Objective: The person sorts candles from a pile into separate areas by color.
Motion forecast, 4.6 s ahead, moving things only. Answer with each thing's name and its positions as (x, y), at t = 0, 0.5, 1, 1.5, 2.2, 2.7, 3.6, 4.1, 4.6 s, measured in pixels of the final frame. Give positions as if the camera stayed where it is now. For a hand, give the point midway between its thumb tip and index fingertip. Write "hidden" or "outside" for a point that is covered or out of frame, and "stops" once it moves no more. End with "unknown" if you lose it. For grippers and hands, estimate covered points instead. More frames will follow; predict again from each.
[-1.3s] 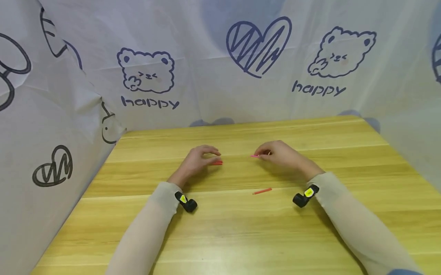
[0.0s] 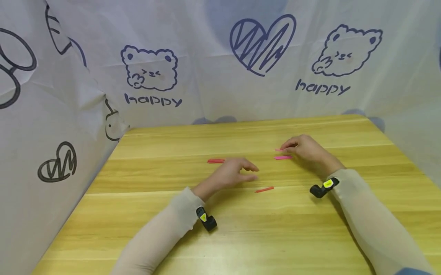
red candle: (265, 189) (265, 189) (266, 189) (266, 190) (265, 193) (262, 192) (256, 183) (247, 173) (236, 164)
left hand: (255, 173) (261, 182) (263, 186) (263, 188) (261, 189) (256, 190) (252, 181) (244, 173) (234, 163)

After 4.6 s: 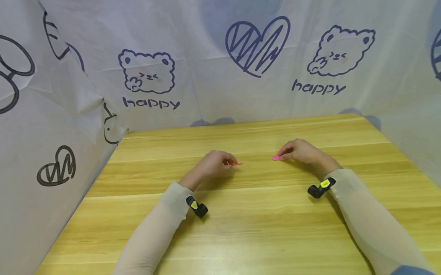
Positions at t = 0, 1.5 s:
red candle: (234, 164) (215, 159)
left hand: (232, 164) (215, 157)

